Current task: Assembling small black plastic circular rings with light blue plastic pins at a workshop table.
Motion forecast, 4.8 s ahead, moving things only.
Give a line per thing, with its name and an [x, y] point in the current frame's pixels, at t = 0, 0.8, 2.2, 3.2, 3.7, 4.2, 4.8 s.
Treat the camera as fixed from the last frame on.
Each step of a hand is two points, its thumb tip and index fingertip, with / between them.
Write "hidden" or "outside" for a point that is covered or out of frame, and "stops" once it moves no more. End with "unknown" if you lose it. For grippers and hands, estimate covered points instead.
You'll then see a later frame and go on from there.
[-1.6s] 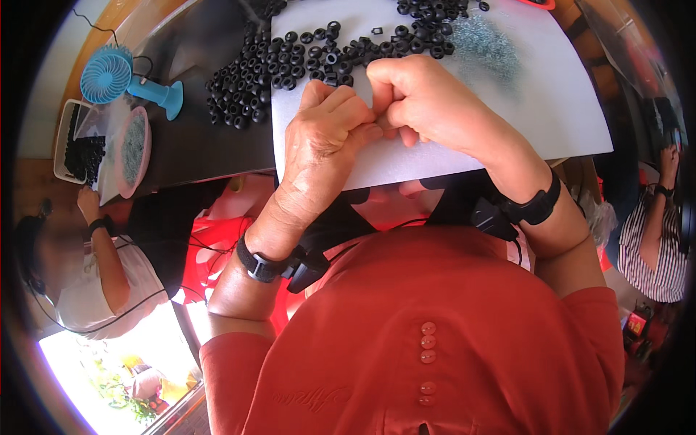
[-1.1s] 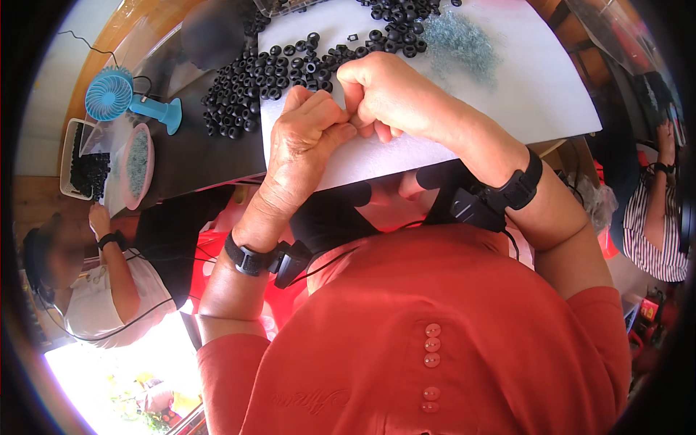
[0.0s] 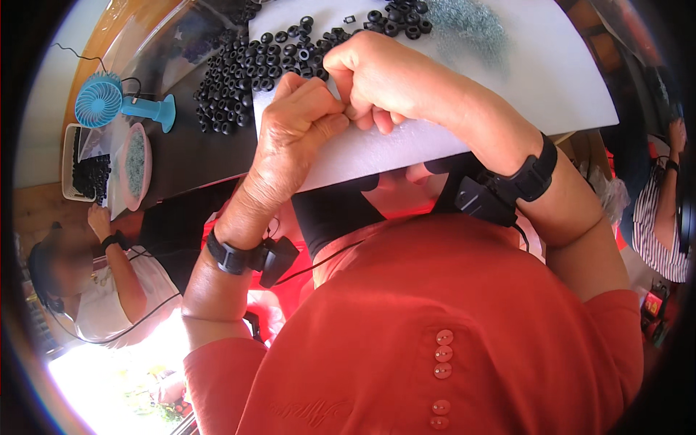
black plastic ring: hidden hidden [349, 113] hidden hidden [337, 102] [339, 102]
left hand: [344, 124]/[341, 120] [343, 112]/[341, 105] [340, 119]/[342, 111] [347, 128]/[339, 126] [341, 121]/[334, 119] [306, 100]/[309, 92] [338, 110]/[335, 94]
right hand: [363, 117]/[357, 106] [359, 104]/[354, 99] [358, 114]/[361, 107] [364, 118]/[362, 115] [356, 114]/[348, 104] [403, 88]/[407, 76] [412, 102]/[423, 99]

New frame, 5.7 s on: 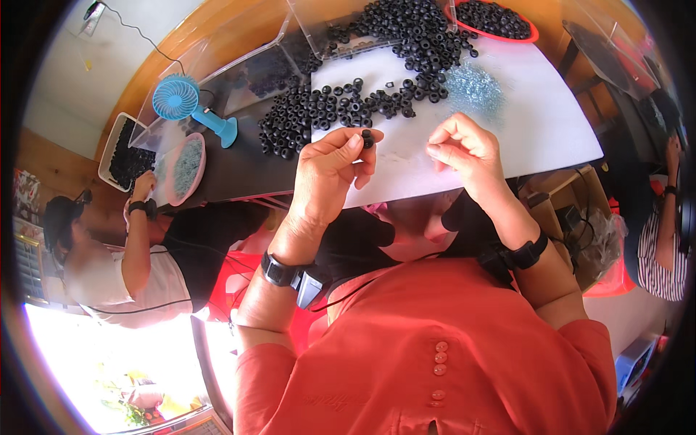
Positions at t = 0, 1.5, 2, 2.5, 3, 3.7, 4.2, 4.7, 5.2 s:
black plastic ring: hidden hidden hidden hidden [404, 137] [410, 138] [412, 148] [414, 145] [425, 143]
left hand: [356, 132]/[375, 134] [387, 126]/[396, 110] [380, 128]/[385, 119] [414, 132]/[416, 125] [392, 132]/[397, 130] [399, 145]/[405, 141] [397, 148]/[404, 149] [401, 148]/[410, 150] [395, 143]/[395, 144]
right hand: [431, 148]/[437, 146] [447, 143]/[456, 140] [440, 146]/[449, 143] [428, 147]/[437, 130] [398, 145]/[400, 129] [420, 144]/[412, 128] [415, 149]/[408, 137] [417, 149]/[411, 135] [420, 153]/[423, 140]

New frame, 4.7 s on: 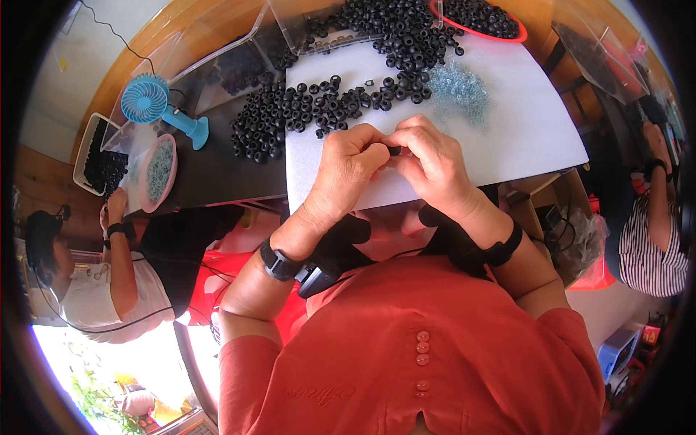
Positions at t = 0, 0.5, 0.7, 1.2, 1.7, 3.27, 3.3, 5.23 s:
black plastic ring: [394, 150] [407, 148] [407, 141] [409, 146] [403, 145] [393, 156] [393, 157] [385, 147]
left hand: [380, 152]/[389, 153] [374, 147]/[373, 147] [366, 134]/[367, 130] [256, 130]/[241, 123] [191, 116]/[177, 111] [360, 164]/[360, 153] [371, 164]/[372, 154] [385, 153]/[389, 144]
right hand: [397, 154]/[392, 141] [400, 158]/[405, 146] [399, 151]/[406, 135] [402, 154]/[409, 139] [398, 154]/[405, 139] [395, 162]/[391, 142] [396, 163]/[391, 142] [436, 109]/[434, 104]

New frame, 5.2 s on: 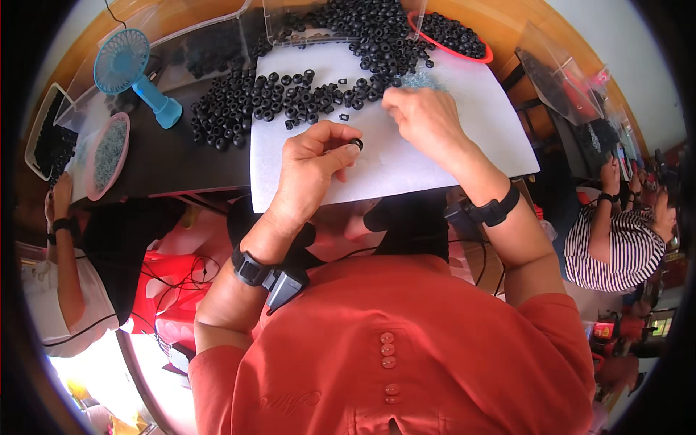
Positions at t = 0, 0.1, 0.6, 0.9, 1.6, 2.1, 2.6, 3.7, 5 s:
black plastic ring: [356, 144] [354, 141] [358, 148] [353, 145] [353, 158] [357, 147] [355, 155] [349, 143] [344, 140]
left hand: [355, 149]/[360, 140] [353, 148]/[358, 135] [359, 158]/[364, 144] [356, 153]/[360, 140] [353, 164]/[355, 147] [358, 157]/[361, 144] [356, 166]/[359, 153] [348, 150]/[351, 141] [342, 147]/[346, 136]
right hand: [403, 113]/[401, 109] [395, 94]/[394, 91] [392, 104]/[387, 98] [504, 99]/[469, 58] [647, 118]/[645, 93] [647, 101]/[643, 88] [373, 107]/[378, 109] [357, 140]/[365, 135] [365, 131]/[363, 125]

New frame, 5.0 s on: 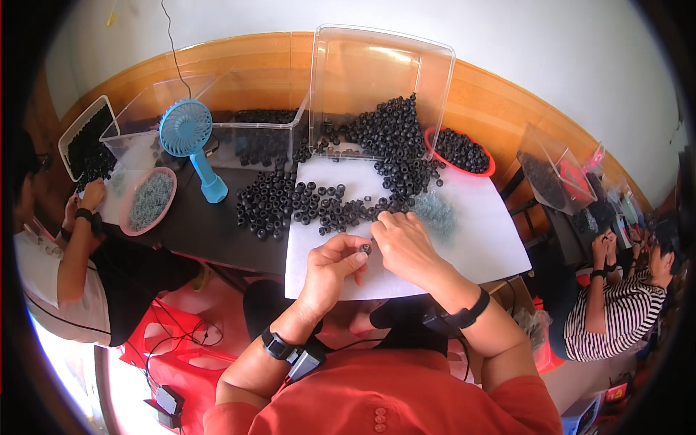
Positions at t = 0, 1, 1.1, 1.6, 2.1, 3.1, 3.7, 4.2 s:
right hand: [383, 242]/[381, 237] [549, 327]/[535, 215] [553, 322]/[535, 210] [609, 310]/[601, 173] [386, 249]/[384, 246] [372, 257]/[367, 251] [378, 239]/[381, 234] [372, 240]/[378, 236]

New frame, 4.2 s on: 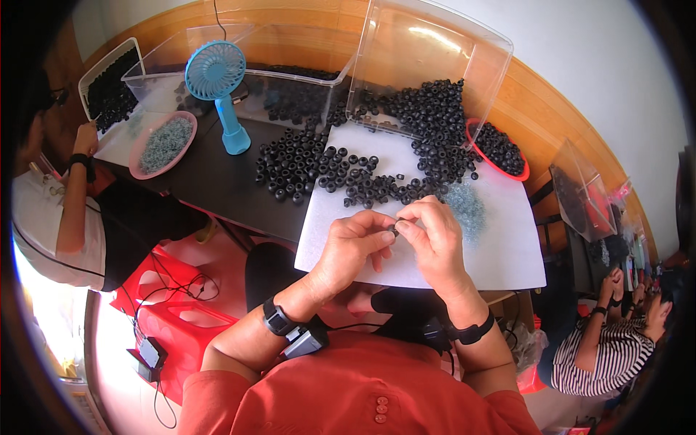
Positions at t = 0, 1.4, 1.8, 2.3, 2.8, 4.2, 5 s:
left hand: [390, 233]/[394, 228] [389, 235]/[391, 230] [388, 236]/[391, 230] [389, 238]/[392, 232] [390, 237]/[392, 232] [391, 234]/[392, 244] [391, 243]/[390, 255]
right hand: [399, 222]/[406, 219] [398, 230]/[403, 228] [405, 232]/[407, 228] [400, 235]/[404, 233] [403, 239]/[407, 237] [387, 245]/[407, 240] [380, 254]/[401, 248]

